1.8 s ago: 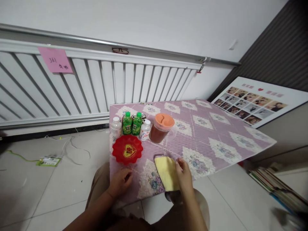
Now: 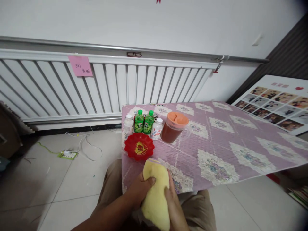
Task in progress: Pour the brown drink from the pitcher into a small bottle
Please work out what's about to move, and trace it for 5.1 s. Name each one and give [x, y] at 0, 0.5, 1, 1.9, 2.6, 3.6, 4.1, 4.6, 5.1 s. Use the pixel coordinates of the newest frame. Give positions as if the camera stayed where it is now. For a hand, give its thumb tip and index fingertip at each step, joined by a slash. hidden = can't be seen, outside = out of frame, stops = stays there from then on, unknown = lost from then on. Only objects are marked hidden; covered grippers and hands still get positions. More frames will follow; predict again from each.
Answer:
yellow cloth: [156, 194] [168, 194] [178, 194] [188, 183] [180, 168] [175, 172] [198, 172] [188, 164] [188, 172]
red scalloped bowl: [139, 147] [139, 147] [140, 148] [147, 167] stops
left hand: [157, 178]/[158, 174] [137, 158]/[134, 147] [129, 148]/[128, 140] [132, 166]/[133, 155] stops

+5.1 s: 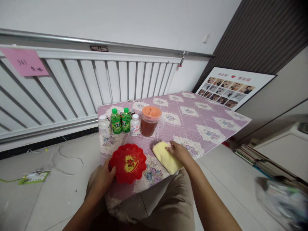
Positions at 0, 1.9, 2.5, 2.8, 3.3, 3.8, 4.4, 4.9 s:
left hand: [114, 166]/[112, 156] [109, 159]/[108, 157] [125, 135]/[121, 143] [123, 135]/[126, 150] [126, 137]/[130, 151] [118, 140]/[122, 142] [130, 121]/[130, 114] [137, 120]/[137, 115]
right hand: [167, 148]/[168, 143] [159, 155]/[158, 149] [155, 134]/[154, 146] [155, 137]/[149, 151] [152, 138]/[147, 153] [150, 144]/[150, 143] [153, 157]/[152, 156] [153, 157]/[152, 157]

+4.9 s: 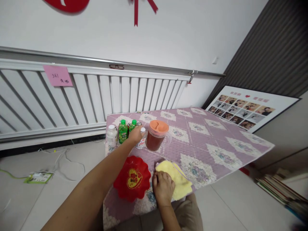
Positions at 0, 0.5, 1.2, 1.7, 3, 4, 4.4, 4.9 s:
small clear bottle with white and red label: [141, 139] [138, 154] [133, 169] stops
white bottle cap: [143, 130] [138, 141] [134, 157] [133, 157] [132, 156] [131, 156] [132, 153] [157, 168]
left hand: [143, 133]/[144, 128] [138, 145]/[139, 136] [135, 162]/[137, 149] [135, 166]/[136, 152] [136, 167]/[134, 149] [136, 167]/[134, 149] [135, 167]/[134, 149] [134, 168]/[133, 151]
right hand: [157, 174]/[156, 175] [155, 174]/[155, 174] [156, 175]/[155, 174] [139, 156]/[141, 151] [134, 157]/[138, 153] [133, 157]/[139, 143] [136, 155]/[140, 143] [160, 160]/[161, 159]

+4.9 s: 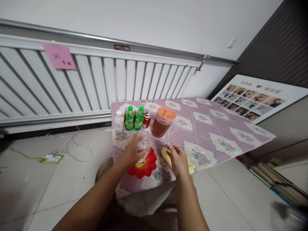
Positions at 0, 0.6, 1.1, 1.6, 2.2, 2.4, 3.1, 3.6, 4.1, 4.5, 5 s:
yellow cloth: [171, 158] [171, 158] [171, 158] [171, 158] [179, 159] [178, 158] [168, 167] [168, 168] [168, 171] stops
white bottle cap: [169, 151] [170, 160] [161, 150] [155, 145] [158, 149] stops
right hand: [170, 145]/[170, 144] [167, 159]/[169, 159] [159, 149]/[159, 148] [154, 143]/[156, 140] [175, 170]/[176, 164] [178, 171]/[176, 163] [163, 169]/[161, 166] [158, 167]/[157, 160] [160, 167]/[158, 160] [160, 167]/[161, 157] [176, 154]/[176, 149]

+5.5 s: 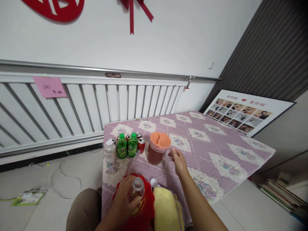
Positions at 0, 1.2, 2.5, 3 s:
clear pitcher with orange lid: [158, 148] [174, 164] [175, 193] [170, 191]
right hand: [171, 147]/[170, 152] [205, 154]/[210, 170] [195, 183]/[208, 197] [184, 179]/[196, 192]

